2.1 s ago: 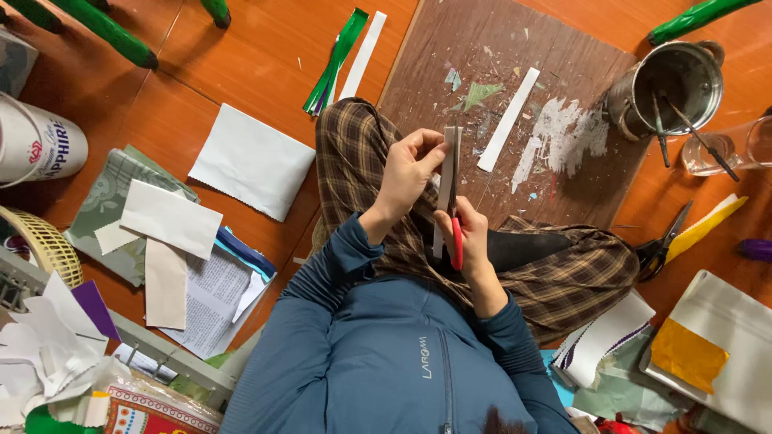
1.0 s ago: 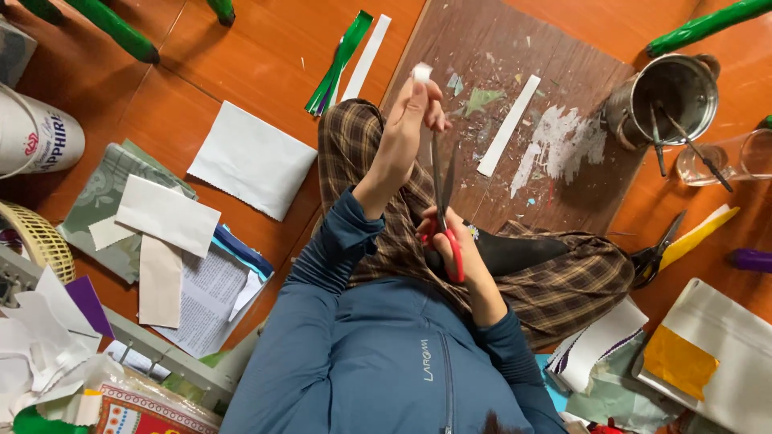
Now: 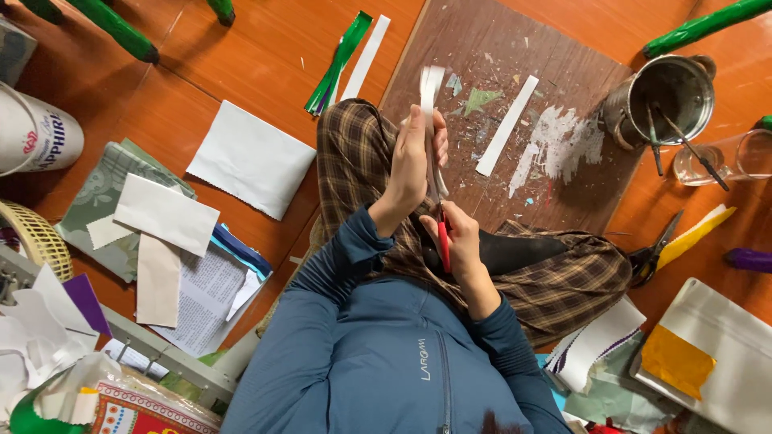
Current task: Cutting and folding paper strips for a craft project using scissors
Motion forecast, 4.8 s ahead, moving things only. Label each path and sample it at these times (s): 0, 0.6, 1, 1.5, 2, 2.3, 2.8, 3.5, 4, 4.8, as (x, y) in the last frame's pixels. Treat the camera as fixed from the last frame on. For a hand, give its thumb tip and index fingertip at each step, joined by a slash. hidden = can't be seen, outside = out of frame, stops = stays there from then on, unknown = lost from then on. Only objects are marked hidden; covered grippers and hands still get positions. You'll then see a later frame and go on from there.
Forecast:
red-handled scissors: (440, 217) (439, 221) (447, 225) (447, 223) (451, 219) (449, 211) (550, 212) (507, 180) (561, 180) (534, 211)
white paper strip: (431, 115) (421, 120) (442, 149) (447, 163) (454, 186) (446, 183) (444, 131) (452, 191) (404, 47) (386, 96)
left hand: (410, 106)/(441, 124) (417, 95)/(432, 108) (426, 109)/(451, 132) (439, 131)/(438, 128) (449, 142)/(445, 142) (445, 142)/(441, 140) (475, 153)/(471, 155) (470, 197)/(480, 186) (378, 102)/(385, 93) (473, 116)/(476, 103)
right hand: (419, 218)/(431, 211) (415, 226)/(433, 216) (421, 220)/(433, 213) (421, 223)/(432, 211) (423, 213)/(436, 211) (426, 211)/(437, 204) (526, 214)/(533, 204) (472, 197)/(486, 177) (532, 180)/(543, 169) (516, 208)/(521, 199)

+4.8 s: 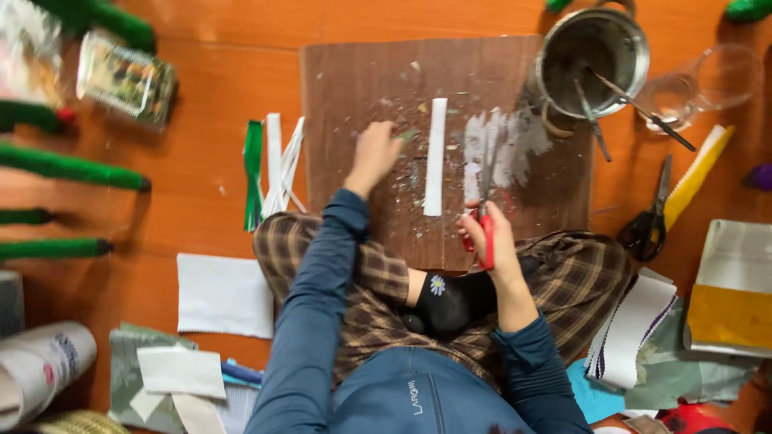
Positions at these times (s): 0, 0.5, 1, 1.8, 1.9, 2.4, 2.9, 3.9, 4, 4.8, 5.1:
red-handled scissors: (482, 215) (474, 219) (461, 250) (437, 300) (432, 291) (450, 272) (527, 226) (403, 283) (403, 285) (409, 290) (410, 284)
white paper strip: (435, 157) (436, 162) (422, 192) (358, 357) (359, 348) (356, 328) (402, 315) (274, 291) (264, 290) (298, 295) (311, 314)
left hand: (398, 141)/(395, 128) (436, 118)/(424, 119) (408, 180)/(399, 176) (402, 250)/(393, 255) (416, 254)/(411, 271) (414, 250)/(421, 259) (416, 278)/(425, 280) (330, 197)/(356, 191) (323, 198)/(352, 193) (333, 203)/(360, 202) (331, 198)/(358, 199)
right hand: (463, 218)/(466, 206) (454, 226)/(458, 211) (459, 266)/(440, 256) (468, 307)/(415, 291) (469, 296)/(414, 288) (461, 285)/(428, 263) (491, 247)/(506, 211) (390, 301)/(388, 275) (387, 299)/(389, 279) (385, 291)/(396, 285) (389, 295)/(399, 281)

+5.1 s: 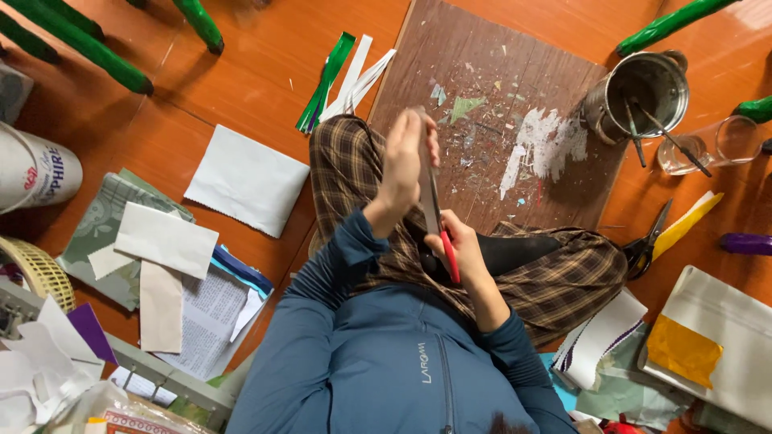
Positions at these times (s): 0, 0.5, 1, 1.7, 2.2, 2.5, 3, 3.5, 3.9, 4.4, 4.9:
red-handled scissors: (443, 233) (446, 232) (450, 226) (450, 213) (435, 227) (434, 224) (435, 222) (436, 228) (434, 232) (437, 228) (440, 224)
white paper strip: (427, 169) (434, 180) (445, 200) (455, 112) (406, 94) (409, 99) (422, 106) (425, 135) (432, 151) (431, 156) (443, 185)
left hand: (411, 114)/(435, 124) (428, 129)/(428, 133) (451, 158)/(449, 160) (438, 132)/(449, 143) (406, 93)/(427, 107) (404, 97)/(428, 112) (407, 103)/(437, 124) (413, 108)/(436, 124) (410, 114)/(440, 136) (425, 118)/(421, 118) (441, 151)/(438, 151)
right hand: (421, 237)/(432, 228) (426, 233)/(437, 230) (432, 220)/(438, 218) (455, 220)/(432, 203) (420, 241)/(422, 218) (416, 231)/(422, 213) (414, 225)/(428, 216) (418, 225)/(433, 226) (417, 224)/(427, 219) (419, 226)/(427, 219) (423, 218)/(430, 215)

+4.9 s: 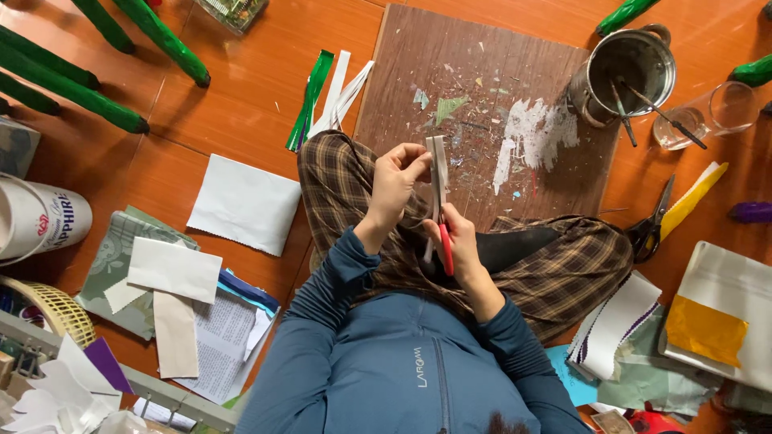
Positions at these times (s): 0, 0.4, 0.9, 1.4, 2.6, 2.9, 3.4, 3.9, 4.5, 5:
red-handled scissors: (443, 224) (452, 228) (569, 205) (560, 117) (498, 179) (560, 146) (617, 167) stops
white paper strip: (437, 187) (445, 192) (451, 151) (462, 120) (327, 69) (291, 82) hidden hidden hidden hidden
stack of zigzag-edged white and purple paper: (614, 324) (614, 324) (614, 324) (614, 324) (614, 324) (614, 324) (614, 324) (614, 306) (614, 298) (616, 286)
left hand: (431, 154)/(429, 154) (442, 163)/(440, 160) (451, 159)/(451, 152) (410, 138)/(417, 132) (329, 94)/(324, 89) (324, 120)/(318, 106) (515, 243)/(537, 225) (527, 243)/(550, 231) (533, 241)/(557, 230) (534, 242)/(559, 231)
right hand: (422, 221)/(429, 217) (431, 228)/(440, 220) (551, 203)/(554, 193) (518, 121)/(541, 108) (481, 173)/(499, 161) (554, 155)/(563, 140) (572, 210)/(588, 201) (591, 325)/(601, 331) (573, 315)/(602, 330) (562, 306)/(590, 311)

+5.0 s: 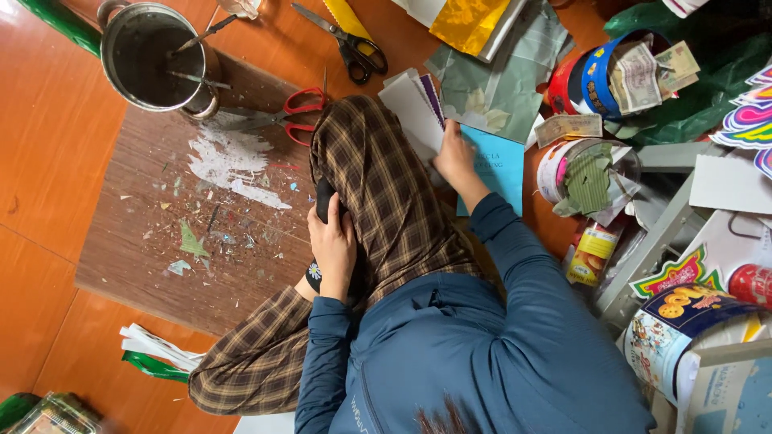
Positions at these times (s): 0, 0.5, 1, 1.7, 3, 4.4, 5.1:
stack of zigzag-edged white and purple paper: (416, 111) (403, 109) (394, 98) (415, 119) (342, 231) (300, 264) (280, 302)
left hand: (348, 214)/(336, 192) (347, 215)/(335, 193) (347, 222)/(332, 198) (345, 222)/(332, 196) (334, 211)/(352, 207) (288, 262)/(284, 241) (270, 297)/(272, 282)
right hand: (438, 159)/(446, 131) (433, 149)/(432, 132) (412, 125)/(406, 105) (443, 140)/(442, 128) (512, 112)/(508, 99) outside/(294, 428) outside

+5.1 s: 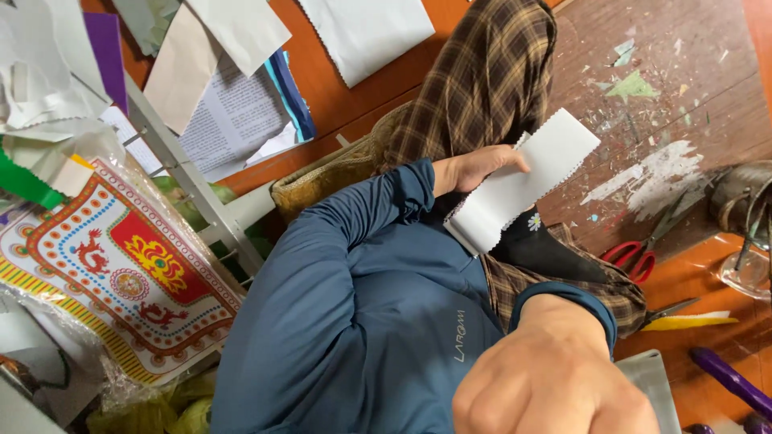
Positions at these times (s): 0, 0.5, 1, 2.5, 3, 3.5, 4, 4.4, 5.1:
stack of zigzag-edged white and purple paper: (522, 182) (532, 185) (535, 185) (583, 145) (332, 141) (332, 146) (326, 153) stops
folded white paper rectangle: (244, 27) (244, 27) (244, 27) (244, 27) (244, 27) (244, 27) (244, 27) (213, 30) (203, 38)
left hand: (526, 168)/(532, 171) (540, 176)/(544, 173) (547, 170)/(561, 167) (581, 149)/(601, 102) (324, 132)/(352, 124) (326, 137)/(340, 131) (285, 90)/(273, 85) (275, 80)/(275, 76) (236, 78)/(243, 72)
right hand: (563, 370)/(547, 364) (582, 395)/(576, 401) (582, 396)/(587, 401) (557, 164)/(624, 146) (527, 191)/(553, 162) (531, 193)/(556, 168) (531, 191)/(553, 165) (524, 195)/(543, 168) (528, 194)/(547, 168)

